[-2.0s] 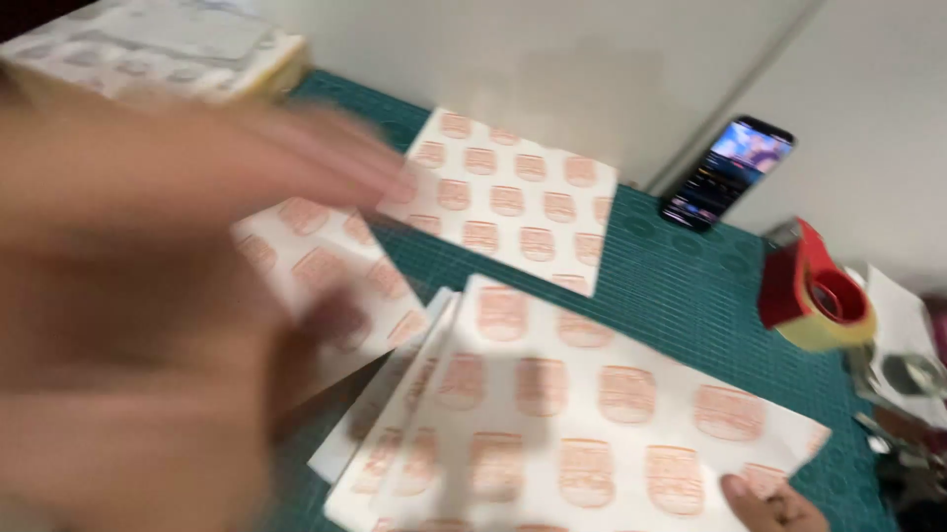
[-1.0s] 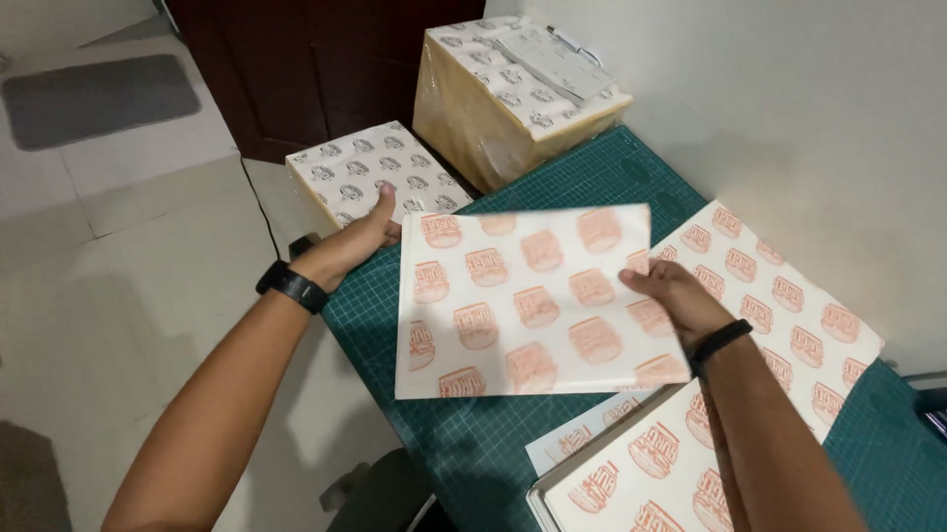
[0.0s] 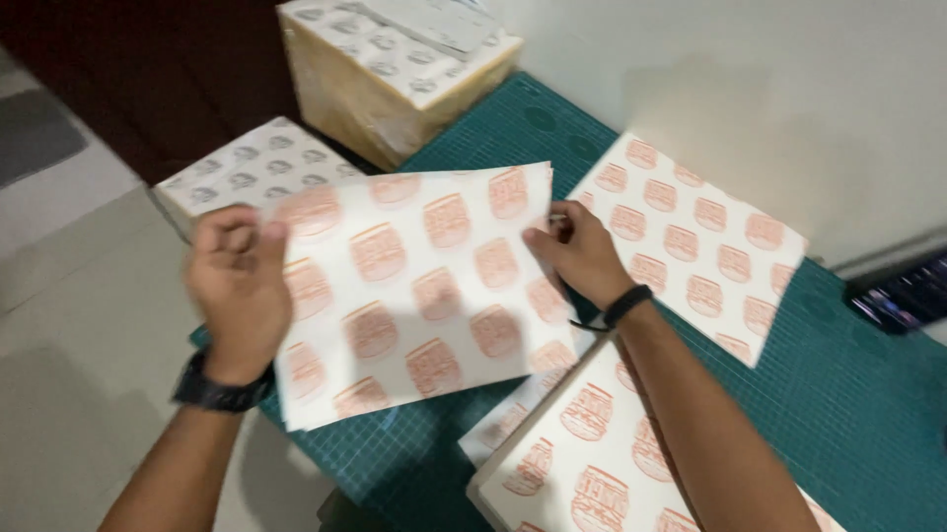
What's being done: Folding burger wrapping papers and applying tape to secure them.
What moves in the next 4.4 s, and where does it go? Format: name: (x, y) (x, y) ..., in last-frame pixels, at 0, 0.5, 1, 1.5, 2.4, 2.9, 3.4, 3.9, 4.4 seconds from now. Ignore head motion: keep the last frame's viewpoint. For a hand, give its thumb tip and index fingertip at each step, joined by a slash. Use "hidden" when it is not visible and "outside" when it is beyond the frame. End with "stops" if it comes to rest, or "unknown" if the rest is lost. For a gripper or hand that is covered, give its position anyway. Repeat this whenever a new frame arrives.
bunch of orange burger-print wrapping papers: (414, 293) (387, 244) (399, 206) (414, 175) (419, 213) (430, 191) (430, 194) (430, 183) (431, 183)
left hand: (273, 223)/(252, 221) (190, 225)/(197, 236) (249, 200)/(214, 171) (238, 164)/(210, 148) (245, 182)/(228, 168) (261, 202)/(221, 182) (268, 207)/(247, 193) (263, 201)/(251, 178) (264, 215)/(250, 193)
right hand: (526, 230)/(543, 214) (556, 194)/(569, 196) (554, 200)/(565, 175) (572, 187)/(579, 178) (553, 198)/(566, 171) (559, 203)/(591, 169) (552, 204)/(574, 176) stops

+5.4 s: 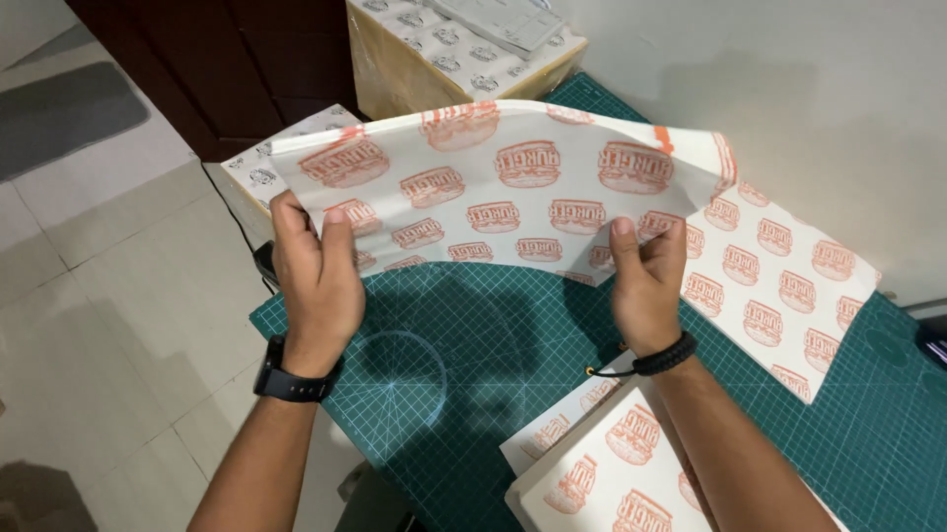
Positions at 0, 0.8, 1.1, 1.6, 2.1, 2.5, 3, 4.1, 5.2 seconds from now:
bunch of orange burger-print wrapping papers: (500, 189) (466, 189) (648, 129) (906, 232) (858, 278) (798, 266) (774, 252) (759, 258) (758, 257)
left hand: (333, 212)/(325, 204) (327, 210)/(315, 182) unknown
right hand: (623, 222)/(644, 187) (620, 222)/(643, 191) (809, 155)/(836, 148) outside outside (908, 329)/(914, 312) (862, 308)/(878, 310) (845, 307)/(863, 313) (849, 305)/(864, 310)

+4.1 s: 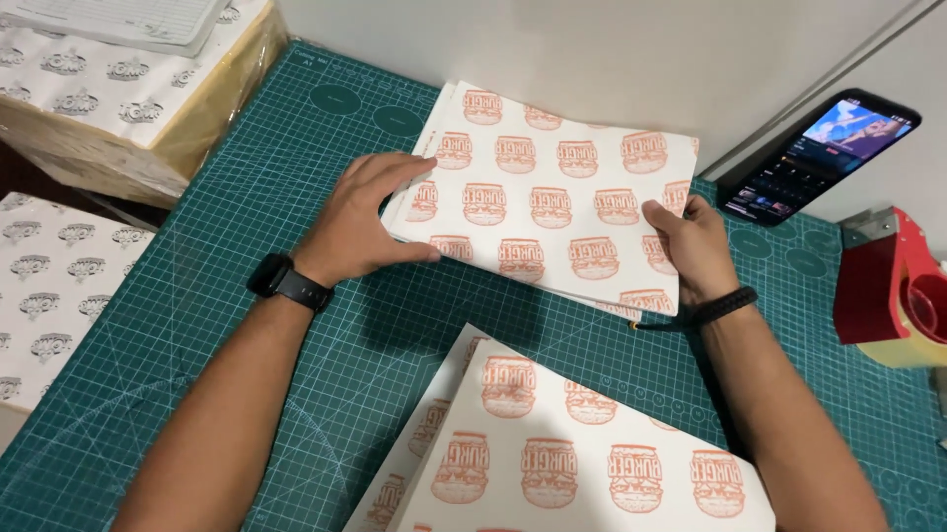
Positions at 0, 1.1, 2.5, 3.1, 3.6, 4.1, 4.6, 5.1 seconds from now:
left hand: (434, 260)/(431, 166) (437, 258)/(437, 207) (437, 258)/(445, 192) (439, 255)/(446, 199) (438, 255)/(444, 191) stops
right hand: (648, 206)/(666, 204) (648, 205)/(665, 202) (624, 320)/(612, 257) (627, 318)/(610, 272) (633, 279)/(628, 248) (643, 263)/(634, 240) (642, 266)/(630, 241) (653, 257)/(644, 234)

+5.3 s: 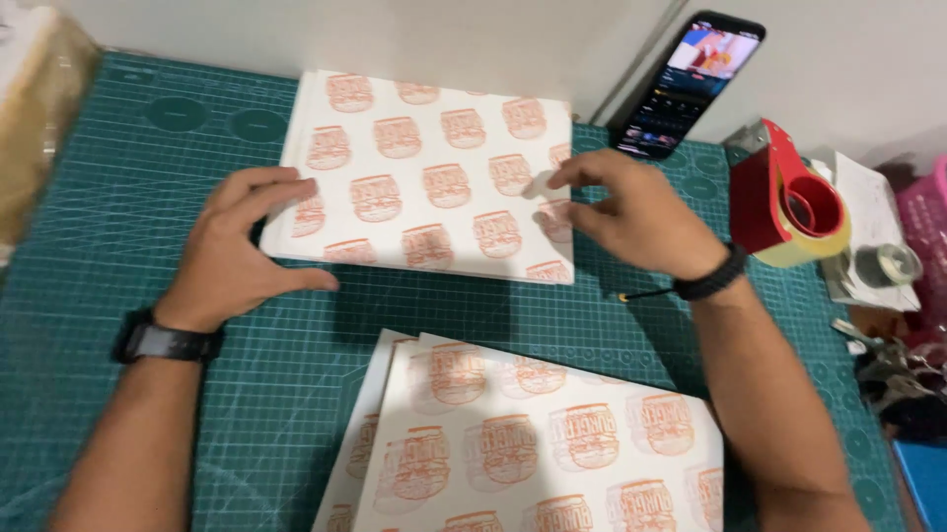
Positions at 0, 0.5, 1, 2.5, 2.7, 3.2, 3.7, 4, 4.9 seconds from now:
loose stack of orange burger-print wrapping papers: (540, 461) (540, 461) (540, 461) (510, 502) (515, 505) (508, 496) (515, 498) (518, 494) (507, 494)
left hand: (332, 283)/(313, 192) (286, 217)/(283, 169) (645, 437)/(637, 438) (623, 414)/(626, 432) (626, 420)/(659, 431) (631, 426)/(658, 440) (618, 441)/(668, 448) (615, 431)/(629, 447) (617, 441)/(638, 443)
right hand: (567, 208)/(553, 186) (862, 367)/(849, 336) (708, 451)/(730, 413) (716, 462)/(762, 437) (727, 443)/(765, 413) (719, 438)/(755, 408) (714, 439)/(753, 407) (754, 475)/(791, 457) (715, 473)/(760, 471)

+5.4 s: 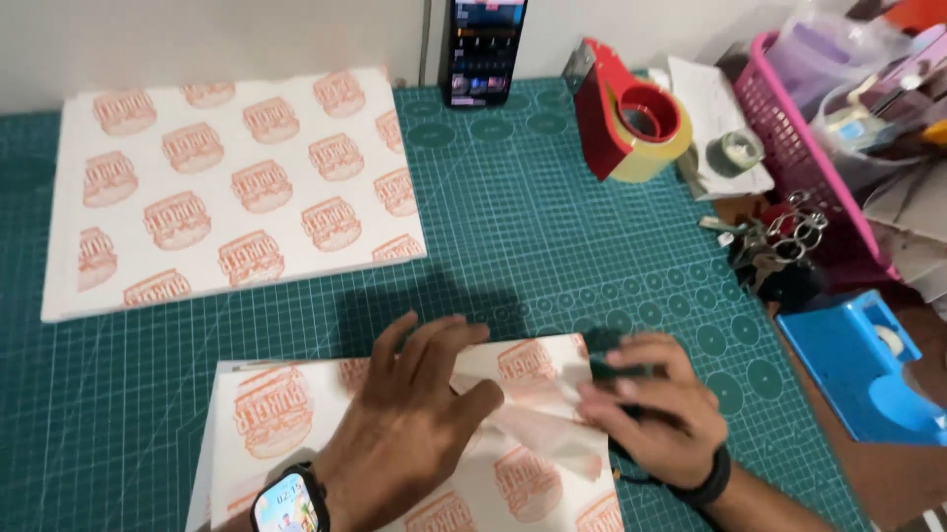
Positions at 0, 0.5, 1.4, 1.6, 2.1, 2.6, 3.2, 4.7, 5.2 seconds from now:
loose stack of orange burger-print wrapping papers: (414, 476) (424, 431) (418, 458) (414, 460) (415, 462) (415, 478) stops
left hand: (467, 391)/(482, 398) (486, 398)/(476, 405) (467, 399)/(478, 401) (459, 394)/(486, 401) (466, 393)/(493, 391) (468, 390)/(481, 408) (479, 392)/(485, 398) (470, 402)/(485, 405) (465, 397)/(484, 408)
right hand: (584, 405)/(616, 385) (582, 394)/(615, 363) (578, 390)/(604, 350) (603, 375)/(628, 328) (609, 376)/(638, 332) (604, 382)/(633, 343) (600, 404)/(630, 373) (577, 376)/(597, 333) (573, 381)/(595, 336)

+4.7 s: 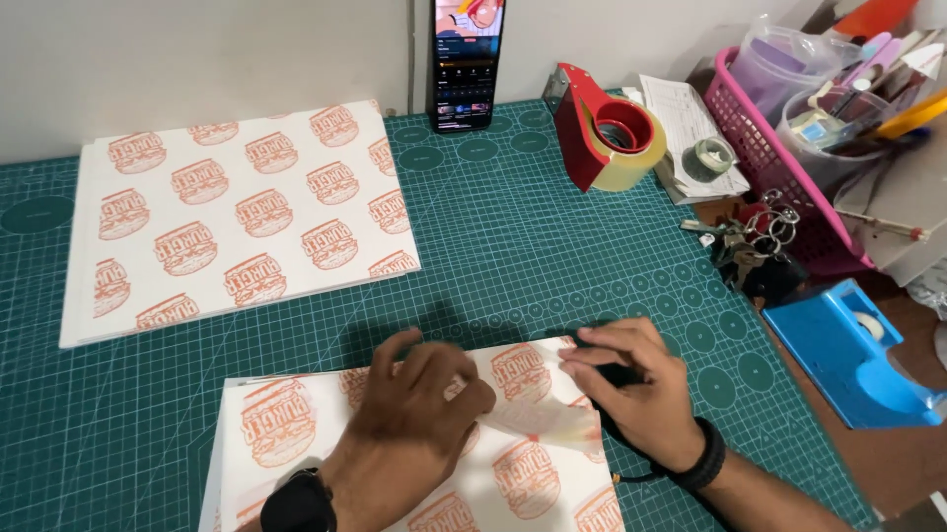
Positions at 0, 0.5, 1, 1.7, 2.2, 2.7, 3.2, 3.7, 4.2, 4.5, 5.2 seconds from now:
right hand: (567, 374)/(582, 332) (563, 379)/(580, 334) (566, 381)/(585, 332) (592, 387)/(604, 354) (564, 380)/(583, 332) (584, 375)/(603, 329) (591, 373)/(611, 326) (597, 374)/(628, 336) (591, 383)/(622, 349) (567, 373)/(586, 326) (565, 380)/(582, 333)

